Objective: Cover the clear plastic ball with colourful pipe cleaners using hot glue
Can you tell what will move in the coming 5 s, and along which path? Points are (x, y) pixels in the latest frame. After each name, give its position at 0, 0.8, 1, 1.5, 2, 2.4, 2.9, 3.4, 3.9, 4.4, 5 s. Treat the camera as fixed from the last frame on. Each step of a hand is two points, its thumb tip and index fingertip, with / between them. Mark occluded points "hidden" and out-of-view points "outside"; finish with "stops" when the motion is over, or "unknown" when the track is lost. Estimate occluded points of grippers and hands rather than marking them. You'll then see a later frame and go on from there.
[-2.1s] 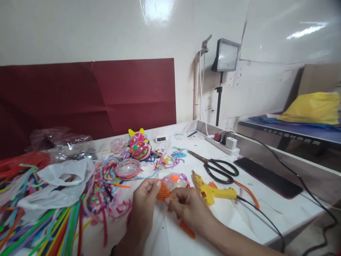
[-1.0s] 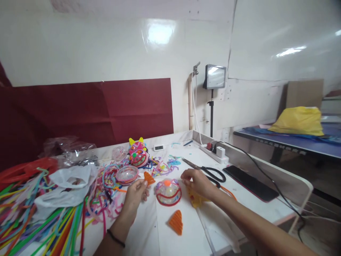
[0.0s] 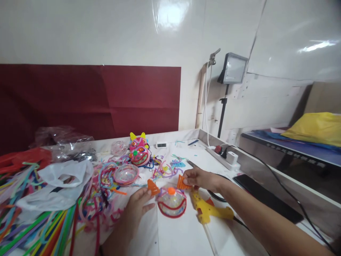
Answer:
orange pipe-cleaner triangle ear: (183, 183) (179, 187) (181, 190) (184, 180) (173, 180) (173, 179) (172, 179) (173, 179) (173, 181) stops
clear half-ball with pipe-cleaner face: (172, 201) (167, 205) (167, 207) (167, 204) (166, 205) (165, 205) (165, 206) (165, 205) (165, 206) (165, 209) (164, 209)
right hand: (179, 183)/(188, 184) (177, 187)/(183, 194) (179, 189)/(182, 197) (182, 182)/(185, 186) (169, 178)/(172, 181) (169, 183)/(171, 184) (169, 187)/(170, 184) (169, 190)/(170, 180) (169, 188)/(169, 179) (169, 191)/(169, 181) (169, 192)/(169, 181)

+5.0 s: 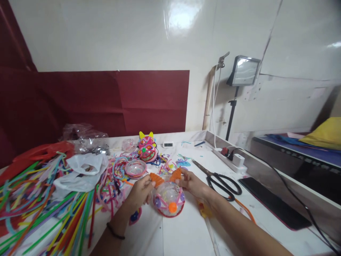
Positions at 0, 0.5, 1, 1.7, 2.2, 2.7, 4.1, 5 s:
orange pipe-cleaner triangle ear: (156, 179) (158, 182) (158, 181) (134, 169) (125, 168) (138, 175) hidden (143, 181)
orange pipe-cleaner triangle ear: (175, 175) (177, 176) (177, 176) (164, 172) (165, 173) (165, 174) hidden hidden
clear half-ball with pipe-cleaner face: (169, 199) (170, 200) (170, 199) (162, 193) (162, 193) (162, 193) (162, 179) (176, 175)
clear half-ball with striped pipe-cleaner rim: (135, 169) (135, 169) (135, 169) (135, 169) (135, 170) (153, 158) (177, 187) (179, 192)
left hand: (158, 182)/(151, 187) (160, 184)/(156, 189) (160, 183)/(157, 188) (136, 171)/(134, 177) (128, 170)/(127, 177) (136, 179)/(135, 185) (166, 187)/(155, 166) (181, 192)/(163, 163)
right hand: (173, 184)/(174, 176) (174, 183)/(174, 178) (176, 180)/(175, 178) (159, 176)/(159, 178) (142, 177)/(140, 173) (160, 164)/(161, 168) (179, 197)/(181, 200) (186, 167)/(183, 169)

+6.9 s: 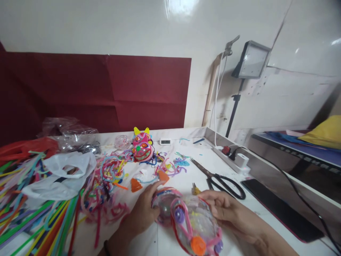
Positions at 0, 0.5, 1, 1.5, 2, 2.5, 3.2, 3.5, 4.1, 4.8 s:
clear half-ball with pipe-cleaner face: (196, 228) (194, 238) (175, 204) (172, 197) (170, 194) (171, 192) (179, 201) (185, 202) (195, 201) (187, 217)
clear half-ball with striped pipe-cleaner rim: (165, 206) (167, 205) (155, 212) (162, 215) (160, 209) (157, 201) (162, 201) (165, 199) (169, 201) (167, 197)
left hand: (154, 210)/(163, 183) (153, 210)/(164, 189) (159, 182)/(172, 191) (153, 180)/(170, 187) (154, 183)/(165, 185) (155, 180)/(167, 177) (160, 183)/(169, 172) (159, 183)/(171, 177) (159, 187)/(167, 181) (164, 196)/(169, 184)
right hand: (211, 210)/(198, 199) (211, 228)/(192, 218) (187, 188)/(177, 182) (176, 181)/(173, 183) (178, 176)/(180, 190) (170, 204)/(177, 172) (182, 218)/(187, 180) (190, 216)/(187, 178) (203, 210)/(190, 180) (192, 240)/(186, 194)

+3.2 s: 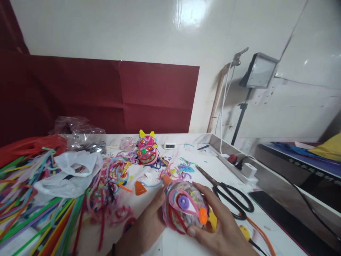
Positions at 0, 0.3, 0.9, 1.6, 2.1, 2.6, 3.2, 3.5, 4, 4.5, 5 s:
clear half-ball with pipe-cleaner face: (186, 208) (194, 208) (203, 209) (194, 226) (192, 225) (189, 224) (184, 217) (181, 209) (188, 208) (196, 217) (199, 215)
clear half-ball with striped pipe-cleaner rim: (168, 206) (171, 204) (175, 206) (175, 202) (175, 202) (173, 200) (168, 197) (164, 195) (168, 197) (171, 200) (172, 199)
left hand: (166, 187)/(176, 177) (165, 187)/(178, 182) (165, 192)/(172, 186) (172, 201)/(176, 189) (173, 209)/(178, 190) (170, 202)/(177, 190) (170, 213)/(174, 185) (166, 205)/(165, 181) (178, 212)/(165, 177) (168, 208)/(166, 178) (171, 213)/(166, 180)
right hand: (189, 225)/(194, 186) (200, 224)/(195, 185) (214, 218)/(197, 186) (199, 250)/(193, 201) (197, 235)/(194, 205) (200, 240)/(194, 204) (192, 227)/(197, 190) (188, 226)/(191, 199) (201, 226)/(181, 196) (203, 243)/(187, 196) (197, 227)/(205, 192)

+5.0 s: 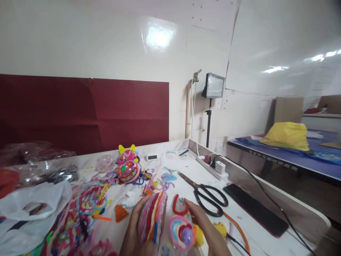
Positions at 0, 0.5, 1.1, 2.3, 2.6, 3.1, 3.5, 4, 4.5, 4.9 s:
clear half-ball with pipe-cleaner face: (181, 227) (179, 227) (171, 231) (152, 217) (150, 215) (150, 210) (153, 204) (154, 204) (158, 212) (163, 225)
clear half-ball with striped pipe-cleaner rim: (152, 218) (152, 217) (152, 218) (139, 204) (136, 204) (147, 232) (147, 222) (149, 223) (143, 214) (147, 212)
left hand: (151, 234)/(147, 198) (149, 229)/(148, 197) (151, 227)/(155, 200) (133, 208)/(143, 200) (136, 203)/(149, 198) (138, 200)/(153, 201) (137, 201)/(152, 200) (142, 205)/(152, 200) (139, 202)/(150, 193) (140, 213)/(149, 195)
right hand: (181, 241)/(184, 200) (181, 252)/(182, 203) (185, 235)/(169, 219) (162, 239)/(167, 187) (160, 231)/(160, 193) (155, 217)/(158, 190) (156, 201)/(157, 195) (158, 200)/(158, 197) (165, 229)/(165, 192) (170, 248)/(171, 201)

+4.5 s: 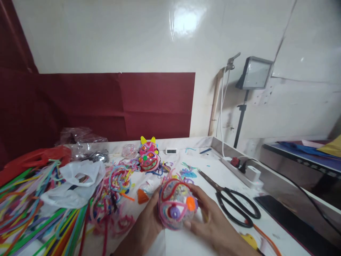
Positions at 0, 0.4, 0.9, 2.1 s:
clear half-ball with pipe-cleaner face: (178, 203) (183, 216) (183, 218) (172, 209)
clear half-ball with striped pipe-cleaner rim: (163, 201) (167, 200) (167, 199) (167, 184)
left hand: (160, 190)/(170, 184) (161, 200)/(169, 185) (165, 205)/(166, 186) (174, 220)/(158, 184)
right hand: (185, 220)/(185, 185) (188, 239)/(192, 196) (190, 239)/(192, 197) (177, 222)/(186, 190)

